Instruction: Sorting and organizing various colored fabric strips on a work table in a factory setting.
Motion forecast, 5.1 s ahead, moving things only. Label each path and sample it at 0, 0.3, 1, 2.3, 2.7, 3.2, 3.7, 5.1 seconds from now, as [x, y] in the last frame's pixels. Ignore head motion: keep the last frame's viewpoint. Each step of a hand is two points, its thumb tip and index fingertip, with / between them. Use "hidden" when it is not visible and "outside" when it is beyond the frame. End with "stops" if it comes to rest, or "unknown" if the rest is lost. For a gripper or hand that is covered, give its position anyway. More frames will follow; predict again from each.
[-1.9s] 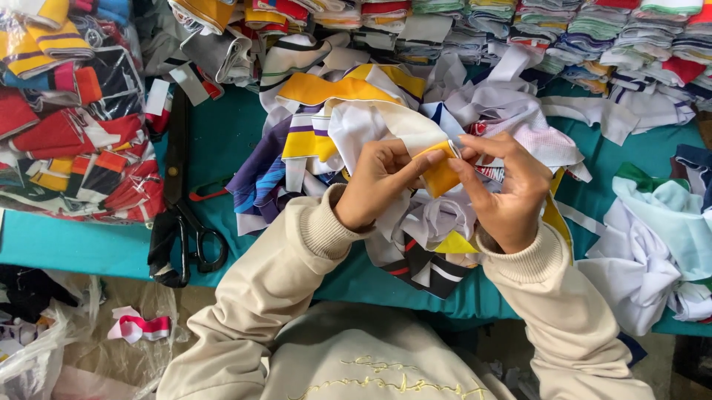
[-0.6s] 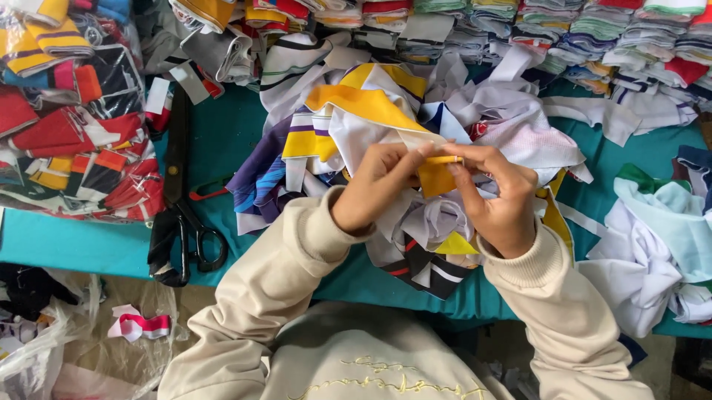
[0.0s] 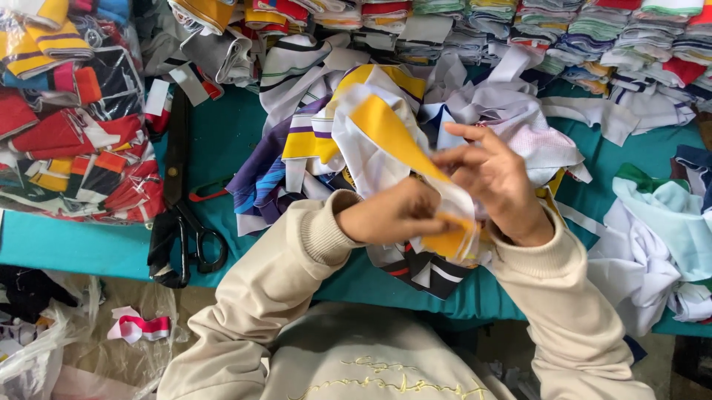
yellow and white fabric strip: [423, 178] [467, 198] [432, 165] [448, 145] [437, 133] [434, 137] [433, 146] [453, 154]
left hand: [453, 221]/[432, 232] [458, 232]/[450, 243] [425, 152]/[439, 147] [433, 148]/[442, 126] [429, 139]/[435, 115] [434, 145]/[435, 115] [437, 155]/[440, 126] [425, 148]/[442, 126]
right hand: [449, 179]/[448, 125] [491, 152]/[501, 122] [444, 184]/[426, 188] [472, 150]/[487, 122] [436, 167]/[484, 103] [416, 174]/[468, 107] [427, 171]/[452, 122] [472, 166]/[460, 159]

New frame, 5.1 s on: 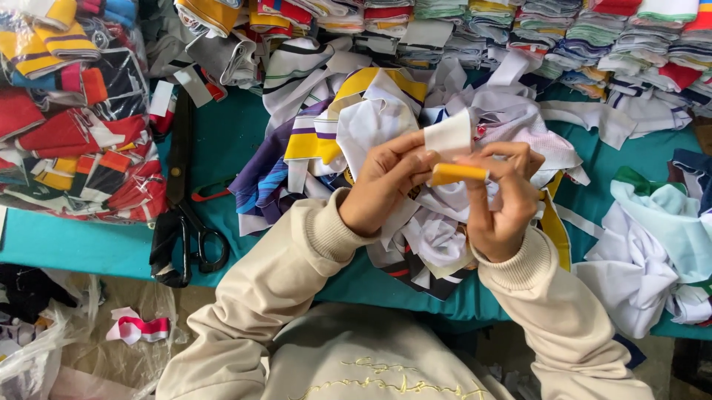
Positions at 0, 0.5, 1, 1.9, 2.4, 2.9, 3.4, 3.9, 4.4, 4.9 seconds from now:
yellow and white fabric strip: [454, 156] [445, 148] [437, 142] [454, 158] [453, 161] [442, 152] [433, 162] [439, 161] [445, 176] [448, 189]
left hand: [426, 149]/[443, 128] [434, 151]/[436, 130] [426, 142]/[429, 120] [447, 163]/[449, 137] [442, 171]/[446, 150] [430, 147]/[433, 126] [424, 145]/[440, 129] [428, 143]/[454, 150] [445, 165]/[465, 168] [448, 180]/[466, 188]
right hand: [472, 168]/[460, 161] [457, 161]/[480, 127] [420, 182]/[465, 127] [436, 160]/[477, 129] [434, 164]/[467, 131] [459, 157]/[450, 157] [435, 186]/[426, 185] [451, 166]/[445, 156] [449, 165]/[445, 154] [445, 189]/[457, 144]

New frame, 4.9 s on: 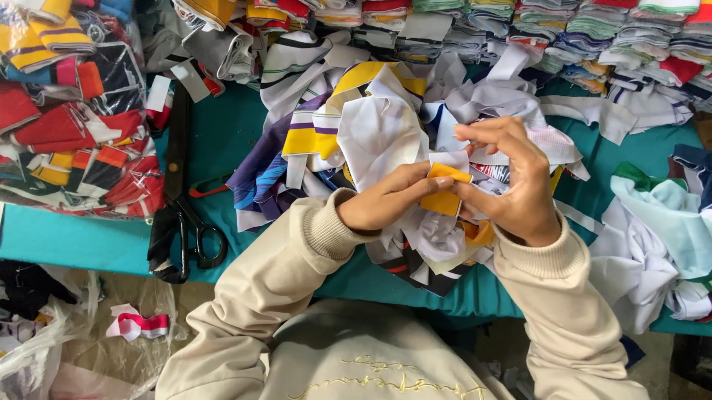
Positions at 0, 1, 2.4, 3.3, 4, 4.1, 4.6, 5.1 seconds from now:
yellow and white fabric strip: [446, 184] [443, 189] [447, 168] [442, 172] [463, 167] [468, 171] [453, 168] [454, 164]
left hand: [446, 176]/[464, 184] [430, 206]/[465, 136] [430, 174]/[434, 162] [445, 176]/[436, 163] [453, 174]/[458, 127] [448, 165]/[451, 120] [447, 167]/[441, 160] [451, 167]/[448, 162]
right hand: [443, 184]/[455, 139] [431, 197]/[432, 178] [455, 167]/[456, 158] [461, 180]/[456, 169] [455, 167]/[462, 161] [459, 167]/[471, 161] [474, 167]/[470, 146] [463, 159]/[466, 145]

